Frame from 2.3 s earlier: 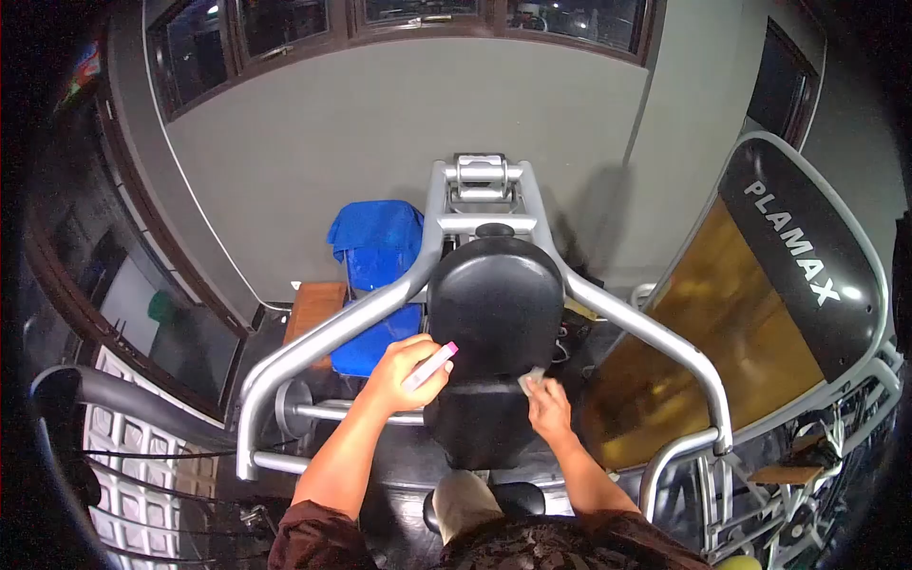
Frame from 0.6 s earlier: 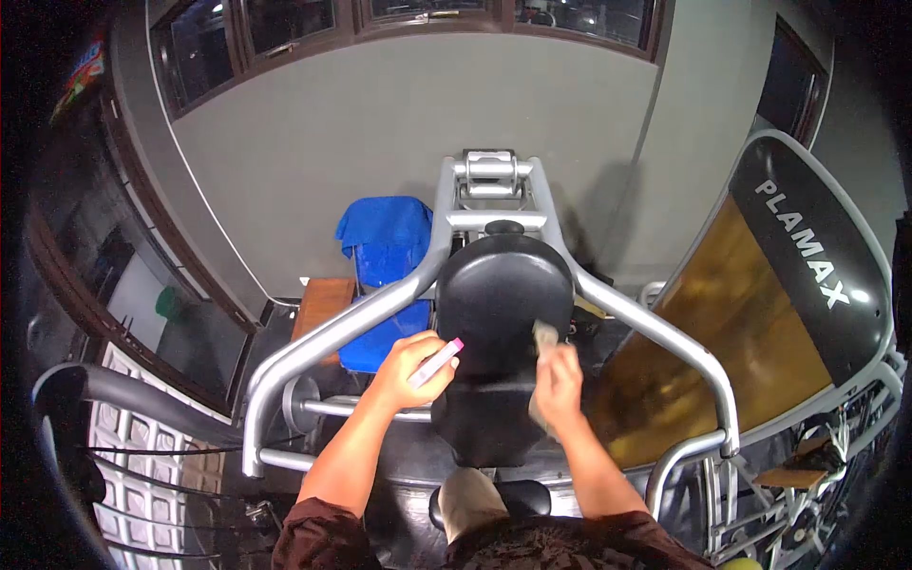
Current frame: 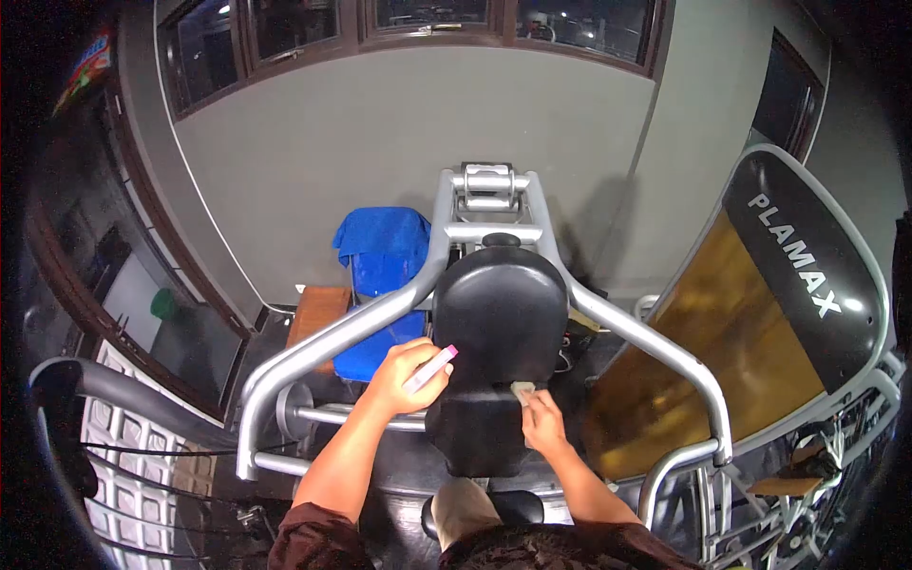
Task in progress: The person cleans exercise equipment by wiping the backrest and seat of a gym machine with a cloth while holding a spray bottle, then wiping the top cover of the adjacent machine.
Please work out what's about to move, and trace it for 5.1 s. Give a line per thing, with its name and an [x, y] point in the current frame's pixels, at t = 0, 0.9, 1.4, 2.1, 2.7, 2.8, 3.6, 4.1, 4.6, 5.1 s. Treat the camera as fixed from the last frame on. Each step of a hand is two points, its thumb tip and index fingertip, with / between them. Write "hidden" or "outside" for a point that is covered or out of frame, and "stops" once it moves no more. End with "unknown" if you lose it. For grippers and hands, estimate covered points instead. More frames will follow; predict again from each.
spray bottle with pink nozzle: [429, 369] [436, 373] [438, 375] [456, 392] [440, 374] [438, 370] [436, 372] [417, 423] [404, 425] [382, 423]
beige cleaning cloth: [523, 390] [559, 323] [548, 392] [554, 391] [502, 394] [557, 376] [554, 329] [546, 343] [525, 378] [461, 394]
left hand: [447, 368]/[441, 368] [453, 375]/[447, 374] [456, 374]/[448, 373] [473, 397]/[463, 395] [456, 374]/[451, 373] [454, 372]/[446, 373] [453, 373]/[448, 372] [435, 423]/[428, 423] [422, 423]/[413, 425] [402, 416]/[394, 425]
right hand: [529, 406]/[524, 394] [554, 347]/[554, 325] [545, 402]/[549, 391] [548, 405]/[552, 393] [502, 413]/[498, 392] [539, 391]/[539, 382] [547, 361]/[549, 335] [538, 369]/[542, 344] [521, 400]/[522, 374] [471, 418]/[460, 396]

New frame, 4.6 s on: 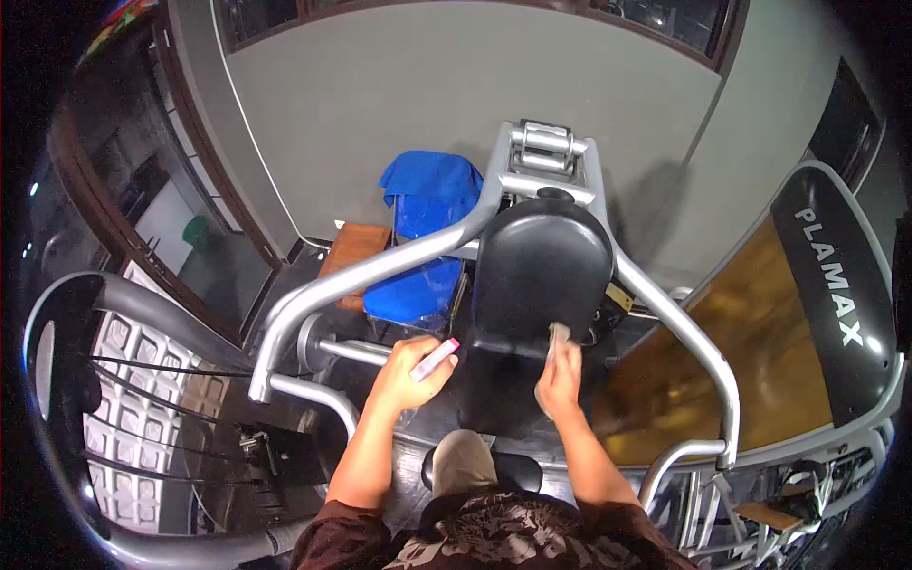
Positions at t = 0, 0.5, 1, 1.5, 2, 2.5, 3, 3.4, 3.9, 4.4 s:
spray bottle with pink nozzle: [433, 359] [412, 353] [411, 350] [415, 353] [419, 354] [422, 357] stops
beige cleaning cloth: [557, 336] [489, 343] [492, 287] [482, 266] [485, 301] [490, 343] [501, 334] [519, 289] [524, 308] [519, 333]
left hand: [452, 360]/[442, 361] [434, 349]/[424, 357] [432, 346]/[423, 356] [435, 349]/[427, 350] [440, 349]/[429, 354] [440, 353]/[429, 357] [448, 357]/[435, 361] stops
right hand: [549, 358]/[555, 331] [496, 369]/[488, 344] [500, 314]/[489, 287] [487, 304]/[478, 274] [494, 331]/[488, 301] [502, 359]/[493, 334] [511, 358]/[501, 335] [524, 316]/[524, 283] [530, 325]/[531, 298] [526, 354]/[520, 331]

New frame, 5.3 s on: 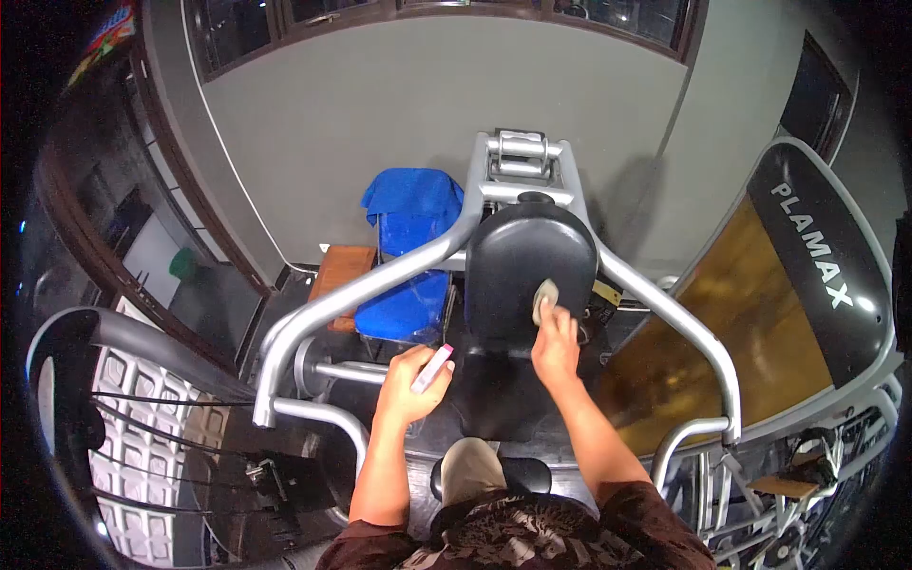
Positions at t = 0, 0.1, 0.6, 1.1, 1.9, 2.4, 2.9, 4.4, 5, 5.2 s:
spray bottle with pink nozzle: [432, 369] [430, 369] [440, 369] [442, 371] [447, 368] [450, 368] [448, 367] [443, 349] [431, 343] [430, 341]
beige cleaning cloth: [544, 299] [527, 333] [538, 318] [567, 299] [546, 346] [572, 318] [587, 301] [562, 353] [560, 348] [539, 347]
left hand: [450, 365]/[439, 369] [448, 364]/[438, 369] [460, 366]/[449, 368] [460, 369]/[452, 370] [465, 364]/[455, 367] [471, 361]/[462, 364] [467, 361]/[460, 361] [465, 358]/[457, 359] [447, 351]/[439, 347] [445, 349]/[437, 344]
right hand: [544, 328]/[544, 299] [532, 358]/[527, 333] [543, 345]/[538, 319] [563, 328]/[567, 298] [550, 366]/[545, 343] [565, 341]/[571, 314] [580, 324]/[587, 295] [554, 356]/[563, 346] [559, 355]/[560, 340] [529, 354]/[538, 343]

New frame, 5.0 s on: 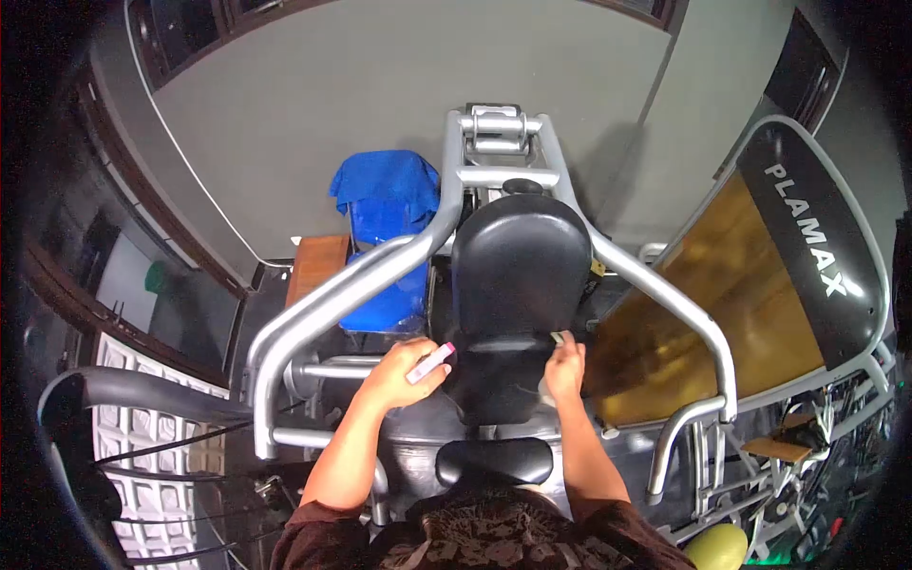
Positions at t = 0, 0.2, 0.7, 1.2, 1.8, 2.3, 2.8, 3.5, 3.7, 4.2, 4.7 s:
spray bottle with pink nozzle: [429, 363] [427, 361] [416, 353] [417, 357] [422, 358] [420, 371] [425, 368] [417, 361] [413, 362] stops
beige cleaning cloth: [557, 341] [535, 340] [566, 342] [468, 340] [560, 346] [504, 350] [491, 343] [527, 341] [496, 343] [526, 339] [547, 340]
left hand: [447, 370]/[437, 365] [445, 368]/[434, 363] [436, 362]/[424, 360] [434, 364]/[424, 360] [437, 365]/[428, 359] [435, 380]/[425, 374] [440, 376]/[427, 371] [431, 370]/[421, 364] [427, 370]/[419, 364] [431, 364]/[419, 359] [425, 363]/[413, 359]
right hand: [557, 348]/[556, 332] [526, 348]/[533, 335] [563, 352]/[567, 334] [466, 352]/[466, 337] [548, 356]/[562, 338] [513, 378]/[504, 353] [491, 362]/[491, 337] [519, 361]/[524, 333] [495, 359]/[494, 337] [517, 353]/[517, 339] [546, 355]/[543, 336]

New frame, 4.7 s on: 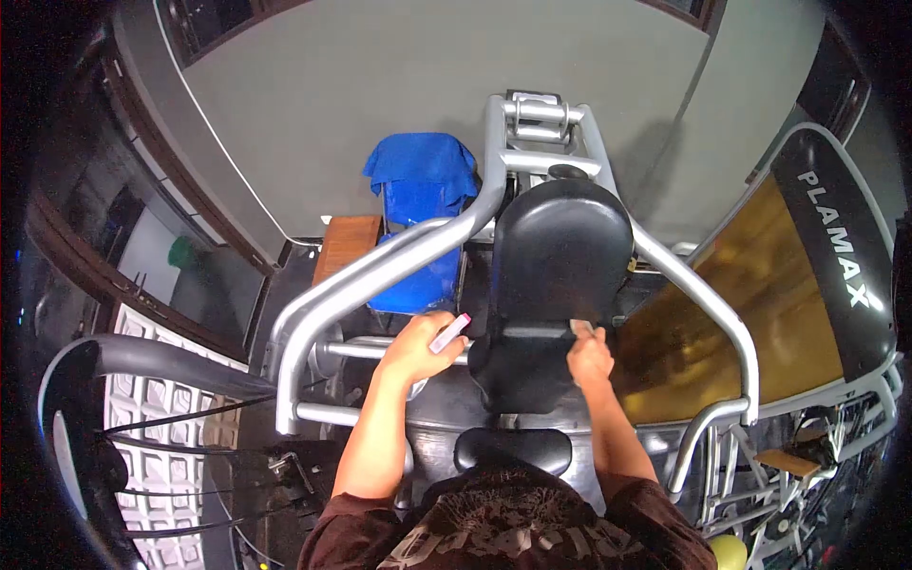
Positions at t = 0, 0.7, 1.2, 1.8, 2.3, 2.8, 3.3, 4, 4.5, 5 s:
spray bottle with pink nozzle: [449, 335] [451, 337] [478, 343] [472, 338] [463, 333] [445, 332] [450, 341] [437, 335] stops
beige cleaning cloth: [581, 329] [593, 331] [589, 369] [592, 330] [581, 329] [563, 331] [526, 330] [519, 329] [530, 332] [502, 329]
left hand: [464, 342]/[451, 338] [467, 345]/[455, 340] [495, 350]/[486, 343] [490, 346]/[483, 338] [482, 338]/[471, 332] [462, 337]/[450, 332] [468, 346]/[457, 340] [455, 340]/[444, 335] stops
right hand: [580, 344]/[578, 325] [591, 338]/[592, 315] [593, 335]/[592, 321] [589, 339]/[590, 321] [576, 347]/[580, 324] [556, 352]/[565, 323] [518, 351]/[525, 321] [516, 345]/[515, 326] [524, 362]/[533, 328] [504, 352]/[502, 323]

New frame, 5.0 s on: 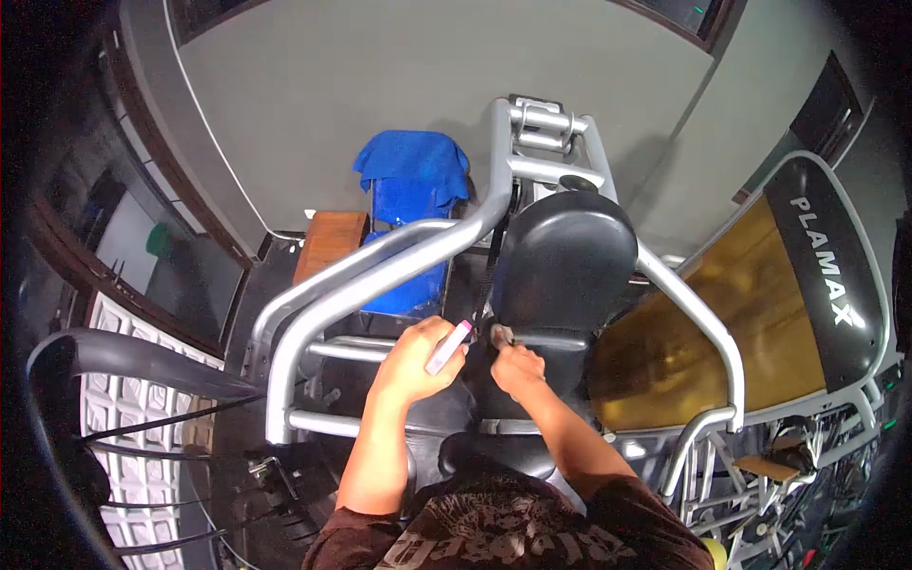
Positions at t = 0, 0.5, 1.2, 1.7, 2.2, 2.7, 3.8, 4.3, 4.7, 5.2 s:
beige cleaning cloth: [502, 336] [523, 356] [523, 350] [525, 350] [522, 340] [516, 348] [550, 346] [529, 344] [560, 353] [547, 351]
left hand: [465, 351]/[452, 346] [463, 348]/[450, 343] [451, 339]/[440, 335] [459, 340]/[447, 335] [462, 342]/[450, 335] [465, 343]/[452, 337] [468, 353]/[455, 346] [474, 356]/[461, 350] [479, 346]/[468, 339] [471, 350]/[458, 343]
right hand: [504, 360]/[501, 330] [478, 344]/[485, 340] [472, 342]/[481, 329] [478, 352]/[481, 338] [476, 340]/[481, 328] [477, 340]/[484, 332] [546, 367]/[545, 346] [515, 360]/[522, 338] [548, 356]/[558, 340] [546, 370]/[545, 347]

